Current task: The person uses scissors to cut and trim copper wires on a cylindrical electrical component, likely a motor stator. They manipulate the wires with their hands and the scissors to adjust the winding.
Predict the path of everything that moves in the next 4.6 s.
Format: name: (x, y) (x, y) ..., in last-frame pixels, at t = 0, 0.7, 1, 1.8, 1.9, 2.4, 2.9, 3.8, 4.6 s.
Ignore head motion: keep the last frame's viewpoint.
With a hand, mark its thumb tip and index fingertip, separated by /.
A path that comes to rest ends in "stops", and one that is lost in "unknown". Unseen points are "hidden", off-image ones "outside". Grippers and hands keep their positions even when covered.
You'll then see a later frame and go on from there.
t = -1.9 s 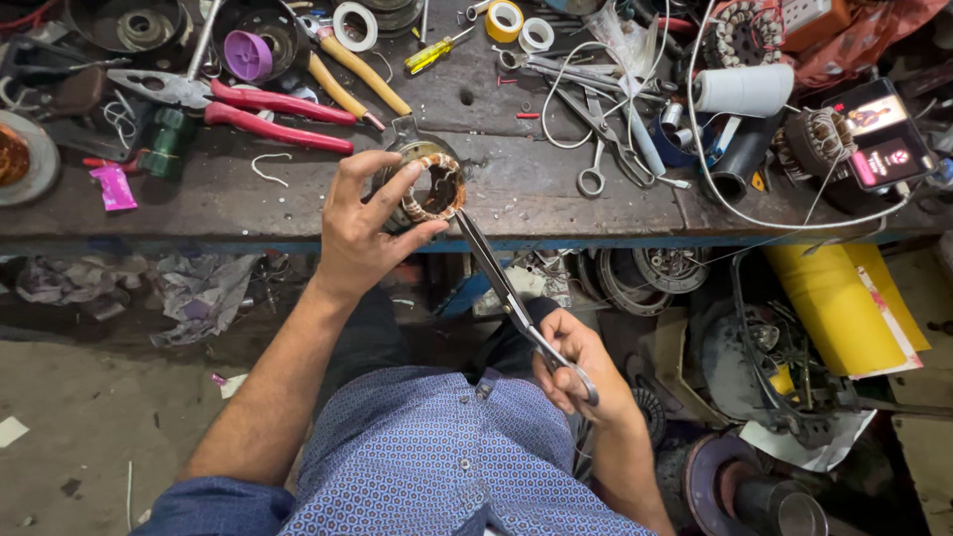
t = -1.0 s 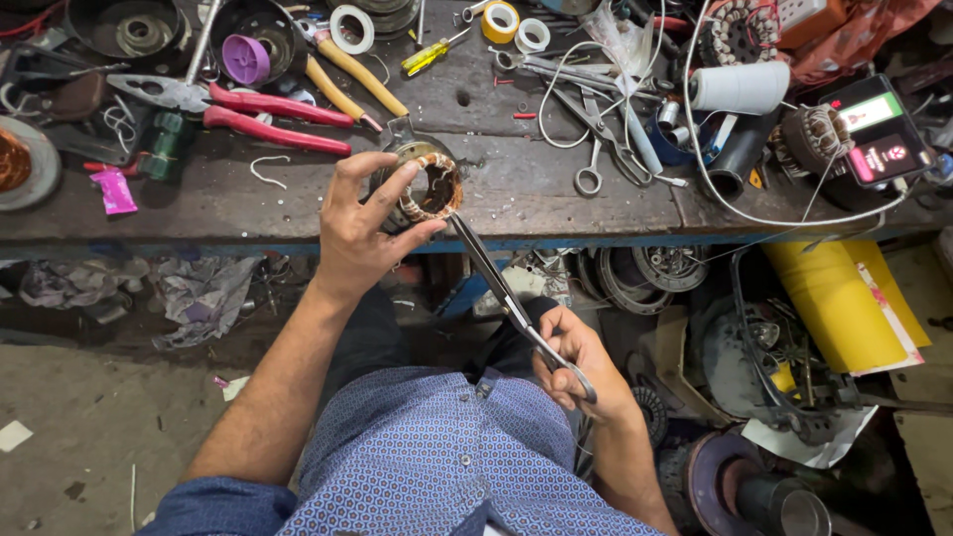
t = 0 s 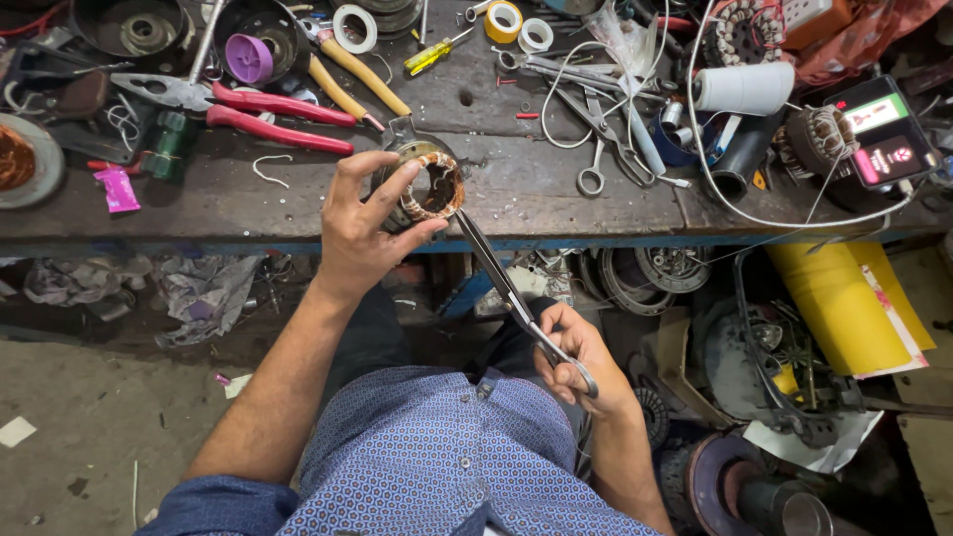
copper-wound motor stator in metal housing: (426, 185) (423, 184) (420, 185) (412, 189) (413, 189) (417, 188) (418, 188) (398, 194) (399, 199)
large steel tailor's scissors: (520, 307) (517, 310) (491, 311) (484, 303) (484, 302) (468, 300) (460, 300) (534, 311) (485, 326)
left hand: (444, 227)/(416, 164) (436, 218)/(416, 165) (432, 214)/(409, 164) (433, 219)/(399, 154) (432, 219)/(399, 155) (443, 217)/(402, 154) (441, 224)/(395, 152) (387, 183)/(359, 163) (389, 197)/(358, 167)
right hand: (563, 373)/(546, 331) (557, 368)/(546, 338) (518, 376)/(514, 353) (492, 373)/(507, 341) (500, 372)/(507, 341) (459, 378)/(488, 335) (452, 380)/(477, 339) (503, 357)/(552, 337) (520, 406)/(516, 358)

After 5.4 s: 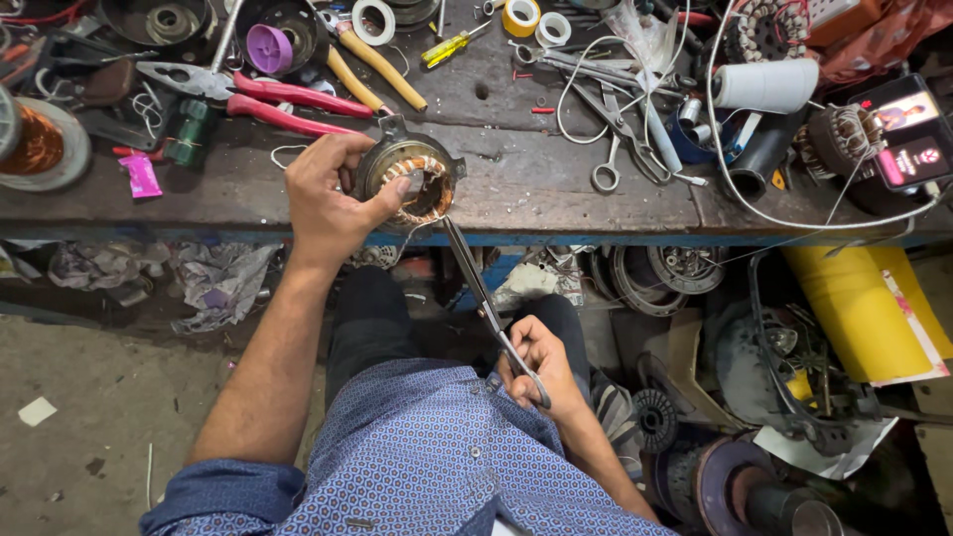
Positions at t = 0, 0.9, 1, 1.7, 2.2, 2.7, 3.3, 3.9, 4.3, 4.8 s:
large steel tailor's scissors: (490, 313) (488, 313) (489, 313) (491, 265) (791, 267) (492, 328) (489, 308) (505, 309) (507, 312) (509, 304)
left hand: (399, 180)/(372, 150) (402, 178)/(372, 145) (402, 178)/(372, 146) (396, 155)/(372, 146) (393, 152)/(367, 150) (399, 160)/(370, 142) (402, 166)/(370, 144) (401, 169)/(368, 143) stops
right hand: (521, 386)/(516, 346) (532, 378)/(513, 345) (540, 373)/(516, 348) (505, 342)/(522, 302) (769, 330)/(740, 311) (541, 403)/(522, 360) (529, 385)/(518, 346) (534, 380)/(539, 344) (488, 378)/(528, 336) (489, 379)/(543, 342)

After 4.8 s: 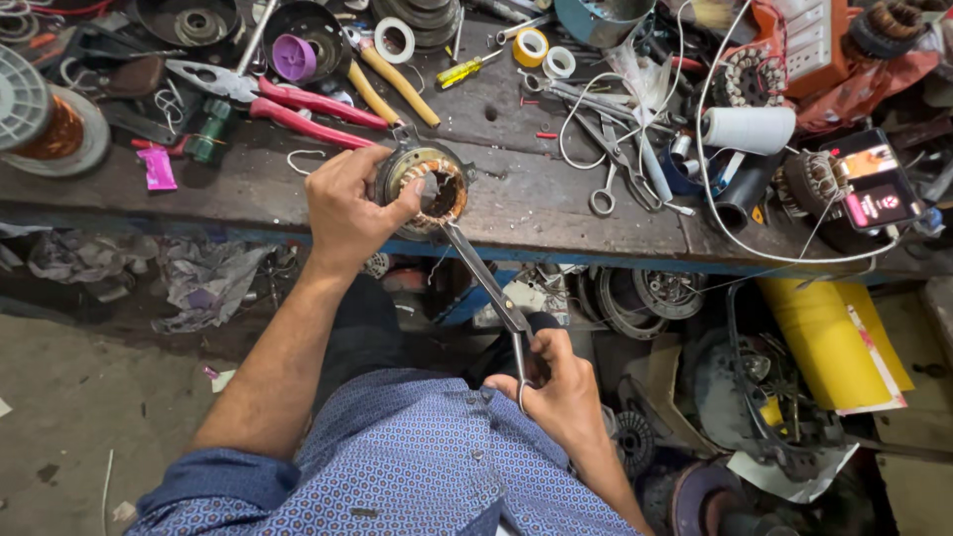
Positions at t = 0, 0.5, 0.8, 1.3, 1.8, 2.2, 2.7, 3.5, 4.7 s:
copper-wound motor stator in metal housing: (424, 186) (427, 186) (423, 187) (423, 189) (422, 188) (426, 190) (429, 190) (439, 189) (449, 176)
large steel tailor's scissors: (509, 311) (512, 351) (586, 321) (493, 328) (499, 324) (501, 326) (507, 322) (470, 301) (484, 280)
left hand: (416, 181)/(391, 153) (416, 180)/(391, 154) (412, 183)/(386, 156) (411, 184)/(386, 157) (412, 184)/(386, 156) (412, 184)/(386, 157) (413, 188)/(391, 158) (420, 163)/(395, 163) (438, 164)/(394, 175)
right hand: (488, 382)/(540, 349) (520, 418)/(550, 377) (578, 397)/(603, 353) (531, 404)/(521, 355) (538, 393)/(529, 349) (550, 390)/(527, 353) (599, 346)/(530, 350) (454, 373)/(491, 329) (494, 343)/(480, 325)

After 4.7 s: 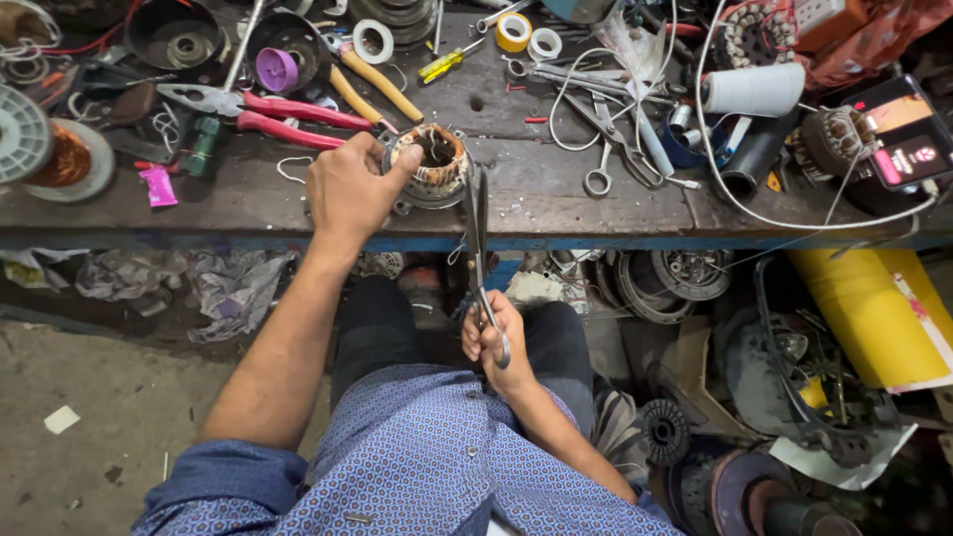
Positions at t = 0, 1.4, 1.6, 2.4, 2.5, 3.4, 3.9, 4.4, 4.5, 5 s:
large steel tailor's scissors: (478, 268) (520, 295) (521, 296) (522, 295) (523, 296) (518, 293) (514, 297) (511, 295) (511, 295) (494, 316)
right hand: (490, 329)/(480, 314) (482, 326)/(517, 318) (489, 315)/(517, 318) (494, 314)/(519, 317) (493, 315)/(519, 318) (493, 319)/(518, 323) (492, 320)/(518, 324) (490, 319)/(517, 323) (489, 319)/(516, 321) (474, 332)/(503, 324)

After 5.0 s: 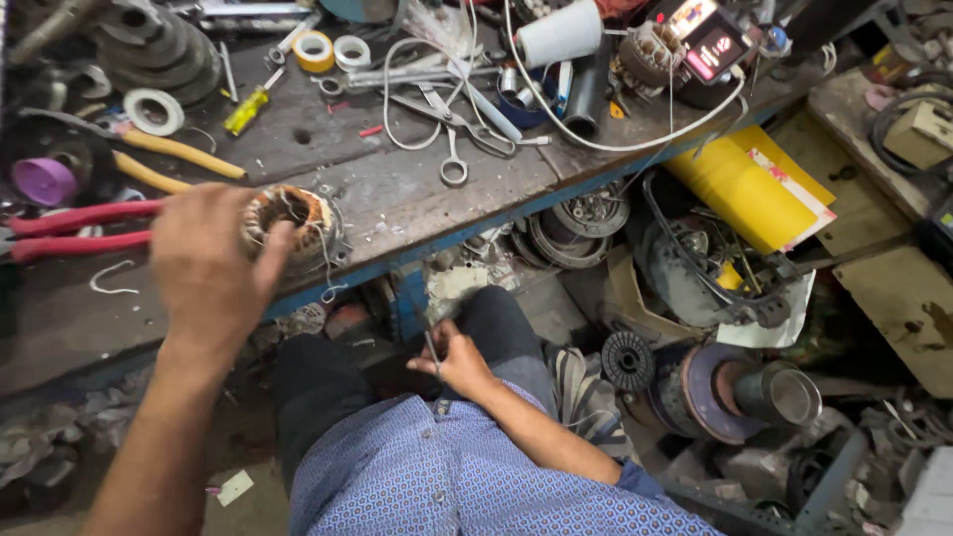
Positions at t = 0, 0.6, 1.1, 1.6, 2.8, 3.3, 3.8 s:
large steel tailor's scissors: (427, 337) (442, 295) (396, 202) (377, 164) stops
left hand: (281, 230)/(251, 205) (312, 265)/(223, 213) (314, 277)/(229, 221) (309, 280)/(221, 226) (310, 269)/(236, 216) (305, 277)/(226, 225) (297, 281)/(216, 230)
right hand: (412, 362)/(437, 342) (434, 336)/(464, 315) (388, 239)/(423, 192) (454, 153)/(469, 121) (685, 66)/(663, 52) (581, 118)/(564, 101) (383, 333)/(384, 320)

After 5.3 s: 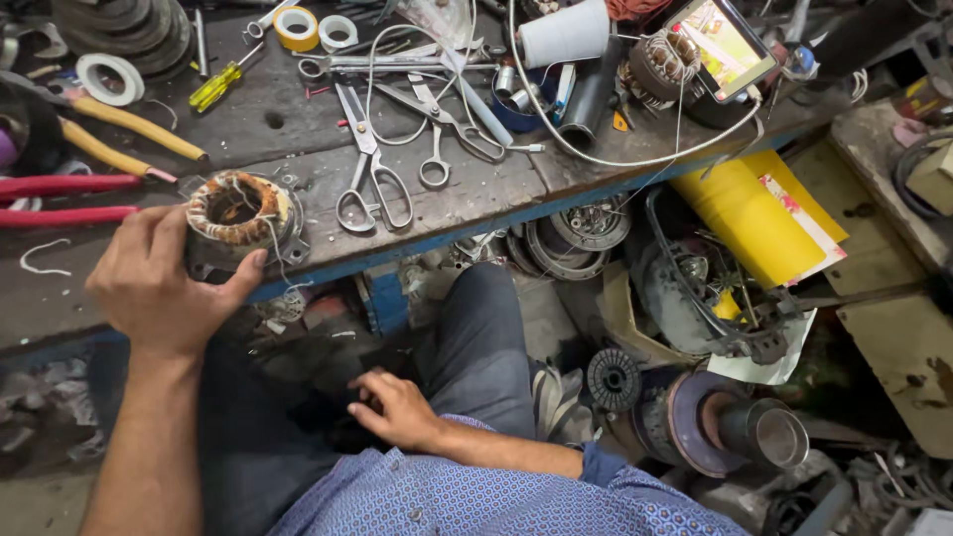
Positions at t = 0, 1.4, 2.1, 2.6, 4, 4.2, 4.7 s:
copper-wound motor stator in metal housing: (243, 220) (230, 191) (224, 190) stops
large steel tailor's scissors: (366, 144) (366, 144) (407, 234) (375, 329) (349, 326) stops
left hand: (254, 248)/(187, 220) (211, 185)/(174, 143) (200, 190)/(136, 108) (192, 182)/(121, 114) (185, 179)/(132, 134) (186, 179)/(148, 146) (186, 178)/(150, 152)
right hand: (352, 407)/(353, 384) (373, 250)/(380, 229) (423, 286)/(445, 270) (427, 402)/(404, 363) (393, 375)/(377, 363) (396, 378)/(378, 361) (404, 378)/(383, 356)

